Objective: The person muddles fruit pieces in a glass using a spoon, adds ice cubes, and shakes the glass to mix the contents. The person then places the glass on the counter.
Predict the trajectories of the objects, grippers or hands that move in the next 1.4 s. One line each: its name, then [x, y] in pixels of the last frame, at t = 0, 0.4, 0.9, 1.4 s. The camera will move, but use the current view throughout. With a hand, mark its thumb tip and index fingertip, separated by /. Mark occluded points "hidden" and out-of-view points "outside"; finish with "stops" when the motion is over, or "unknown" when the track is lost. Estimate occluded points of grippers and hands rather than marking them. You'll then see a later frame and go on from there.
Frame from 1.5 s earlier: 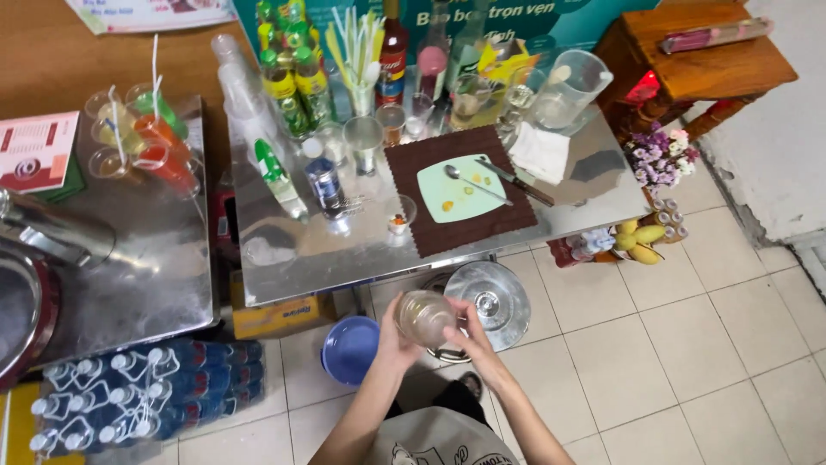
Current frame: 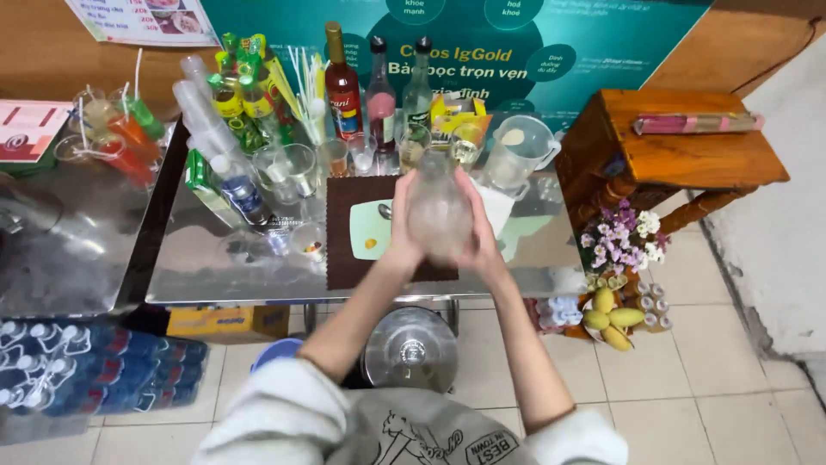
clear plastic cocktail shaker: [438, 211] [428, 198] [416, 202] [421, 214]
left hand: [415, 171]/[439, 177] [411, 157]/[432, 166] [422, 154]/[403, 149] [389, 173]/[386, 143]
right hand: [445, 265]/[462, 178] [418, 254]/[455, 163] [405, 257]/[445, 171] [433, 257]/[456, 190]

